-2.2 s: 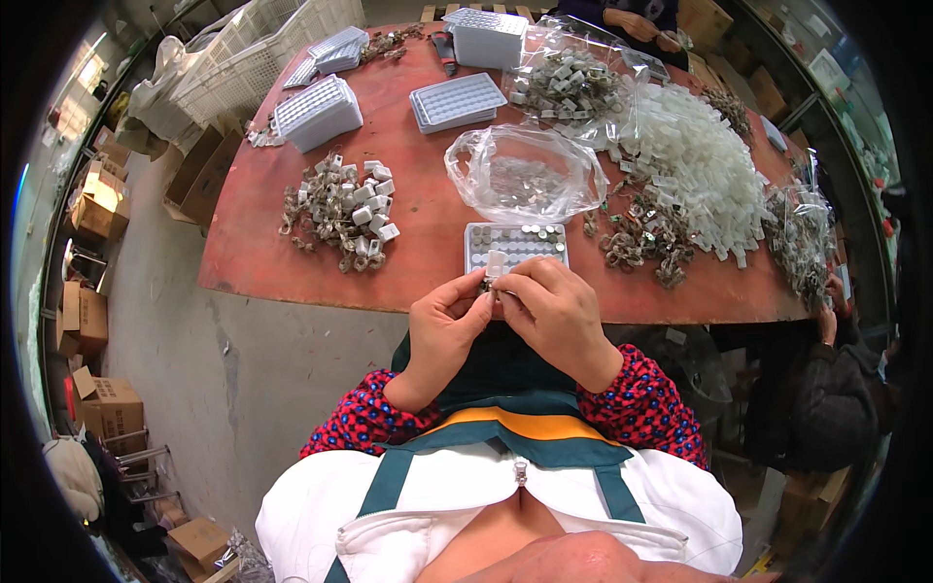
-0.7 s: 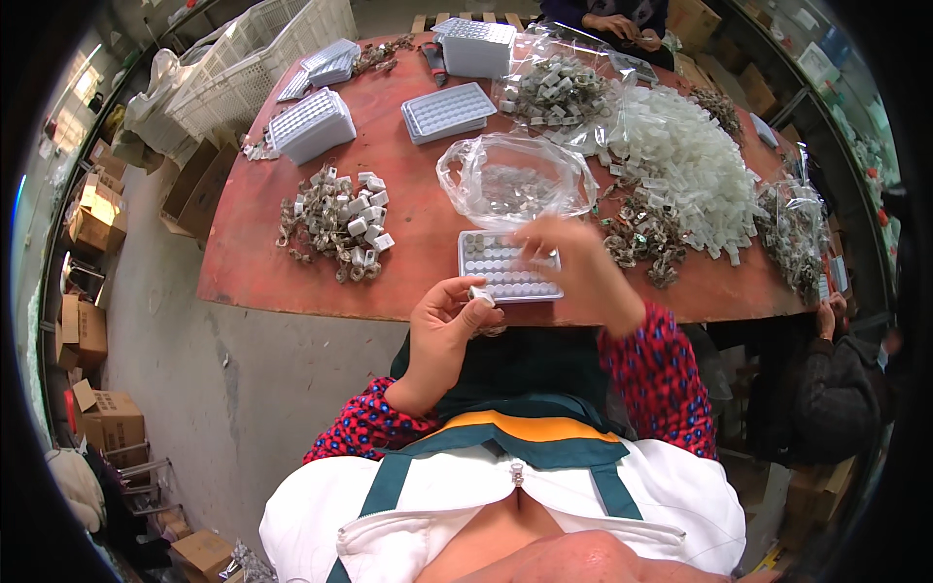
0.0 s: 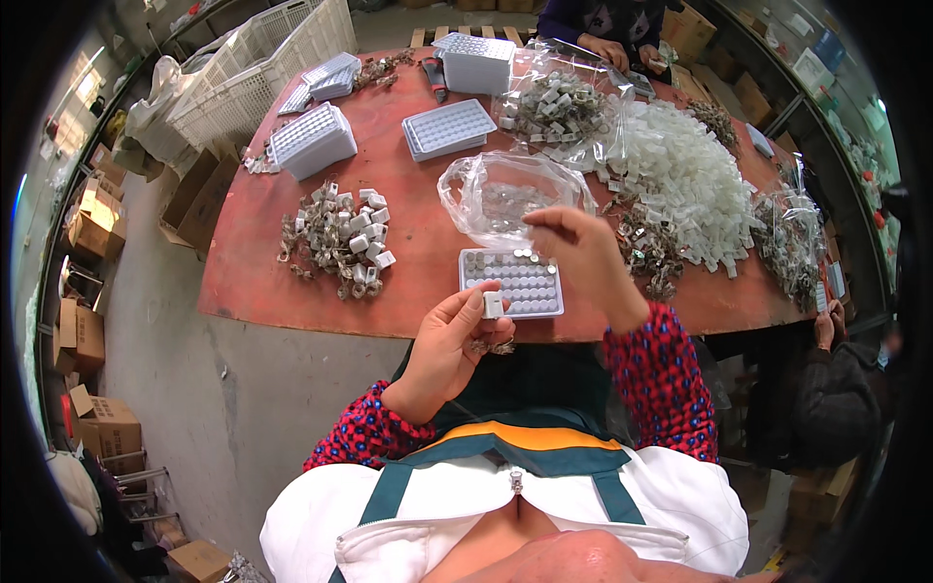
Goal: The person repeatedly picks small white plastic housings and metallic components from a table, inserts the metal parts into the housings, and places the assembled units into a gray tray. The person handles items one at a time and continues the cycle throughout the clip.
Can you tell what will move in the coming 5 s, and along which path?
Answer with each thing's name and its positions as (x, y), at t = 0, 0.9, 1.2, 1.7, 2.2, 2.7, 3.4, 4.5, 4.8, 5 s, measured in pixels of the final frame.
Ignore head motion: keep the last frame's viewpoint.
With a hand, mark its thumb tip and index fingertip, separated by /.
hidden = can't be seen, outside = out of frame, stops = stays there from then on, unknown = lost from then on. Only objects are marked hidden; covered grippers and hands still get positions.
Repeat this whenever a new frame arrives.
small white plastic housing with wire bundle: (493, 305) (528, 321) (535, 326) (527, 340) (344, 208) hidden hidden hidden hidden hidden
small white hinged plastic housing: hidden hidden hidden hidden hidden (546, 313) (514, 315) (532, 326) stops
coiled wire light string with metal contacts: hidden hidden hidden hidden hidden hidden (617, 239) (579, 330) (558, 343) (568, 361)
left hand: (469, 295)/(494, 284) (518, 319)/(532, 300) (518, 320)/(534, 305) (518, 330)/(533, 321) (347, 214)/(337, 193) (550, 324)/(552, 286) (515, 309)/(525, 300) (550, 341)/(554, 304) (544, 354)/(550, 316) (543, 353)/(550, 321)
right hand: (533, 239)/(528, 227) (543, 324)/(542, 315) (550, 327)/(554, 319) (545, 348)/(543, 336) (656, 198)/(654, 183) (571, 324)/(568, 304) (618, 243)/(613, 236) (586, 336)/(586, 322) (565, 347)/(562, 335) (564, 347)/(559, 335)

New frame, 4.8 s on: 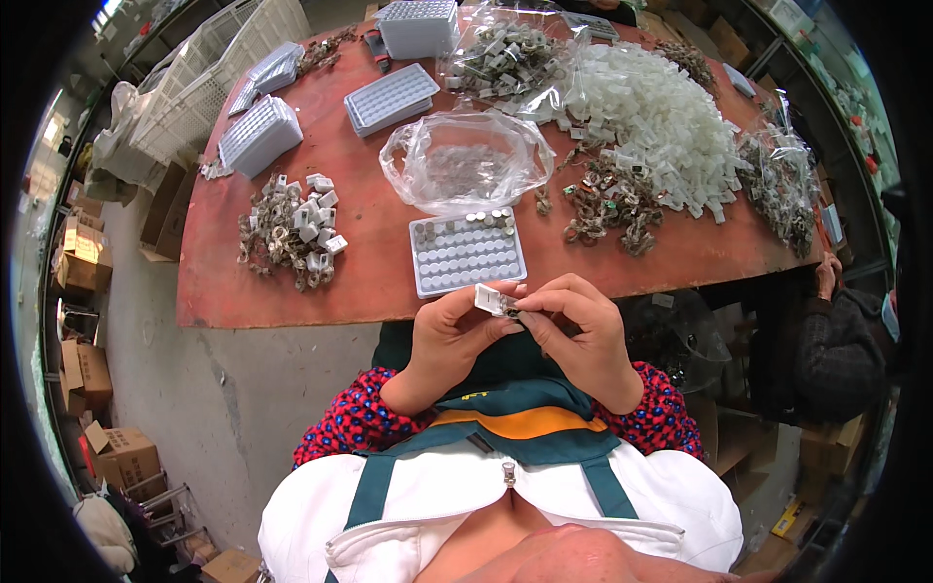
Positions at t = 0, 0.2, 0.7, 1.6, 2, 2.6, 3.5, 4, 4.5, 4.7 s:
small white hinged plastic housing: (494, 302) (495, 298) (492, 294) (490, 290) (486, 291) (476, 279) (473, 286) (464, 273) (446, 262) (455, 254)
coiled wire light string with metal contacts: (519, 313) (533, 332) (527, 325) (527, 338) (526, 340) (488, 294) (489, 318) (490, 330) (466, 324) (468, 316)
left hand: (509, 325)/(511, 283) (508, 324)/(512, 288) (504, 321)/(505, 286) (500, 322)/(501, 280) (499, 319)/(498, 282) (493, 310)/(495, 274) (483, 305)/(487, 275) (459, 281)/(474, 262) (437, 275)/(451, 258) (448, 276)/(453, 256)
right hand: (529, 316)/(522, 304) (528, 317)/(520, 304) (519, 314)/(512, 302) (521, 316)/(511, 297) (516, 311)/(504, 302) (509, 322)/(496, 292) (514, 306)/(513, 300) (495, 308)/(492, 303) (518, 224)/(520, 210) (514, 225)/(518, 218)

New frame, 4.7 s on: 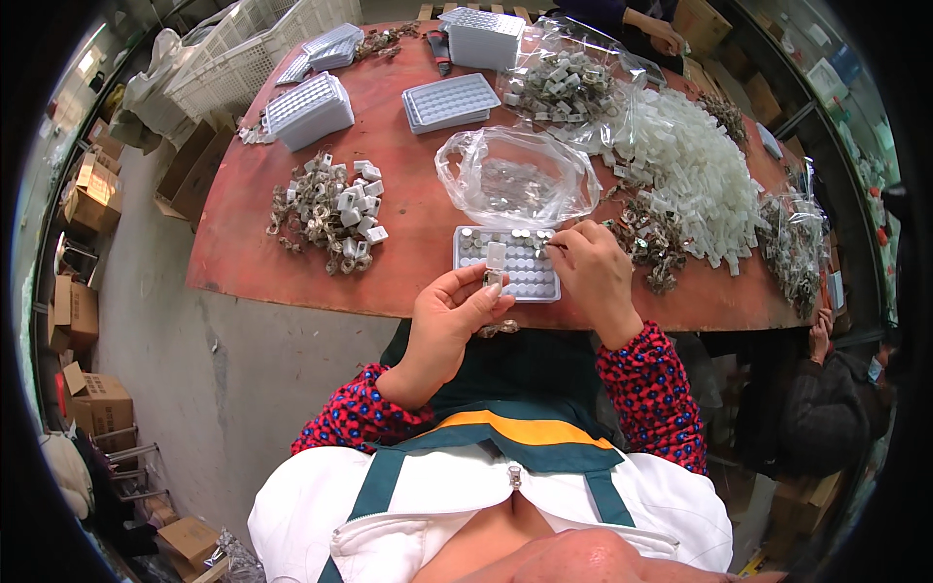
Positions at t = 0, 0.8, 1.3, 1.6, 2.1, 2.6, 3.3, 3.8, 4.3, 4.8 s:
small white hinged plastic housing: (496, 265) (500, 273) (502, 269) (510, 267) (502, 266) (511, 268) (516, 271) (514, 294) (512, 295) (510, 304)
coiled wire light string with metal contacts: (499, 326) (493, 330) (499, 327) (510, 324) (501, 323) (508, 322) (509, 328) (511, 342) (515, 340) (512, 352)
left hand: (487, 285)/(492, 267) (492, 297)/(494, 273) (496, 292)/(496, 268) (503, 294)/(504, 265) (495, 290)/(497, 267) (503, 291)/(505, 259) (507, 291)/(512, 266) (509, 306)/(512, 267) (507, 306)/(514, 275) (509, 318)/(511, 284)
right hand: (553, 248)/(558, 241) (517, 308)/(517, 296) (538, 261)/(543, 252) (526, 292)/(525, 278) (535, 259)/(536, 245) (526, 289)/(528, 275) (522, 260)/(518, 245) (534, 297)/(525, 279) (531, 305)/(522, 291) (524, 324)/(520, 308)

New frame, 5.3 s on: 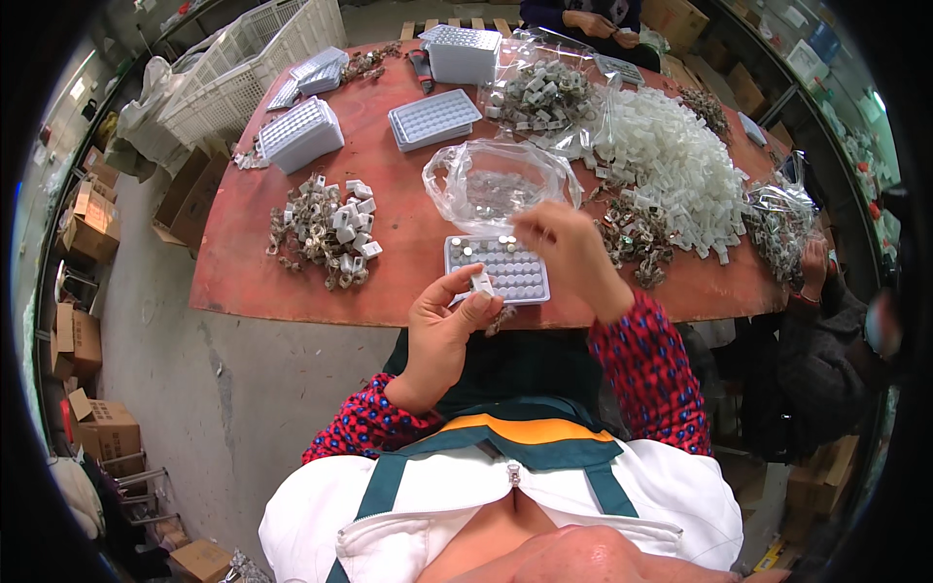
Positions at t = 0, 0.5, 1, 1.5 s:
left hand: (480, 297)/(482, 269) (453, 275)/(469, 257) (457, 266)/(470, 247) (473, 280)/(491, 259)
right hand: (517, 245)/(514, 229) (507, 196)/(508, 188) (518, 182)/(508, 177) (513, 279)/(514, 267)

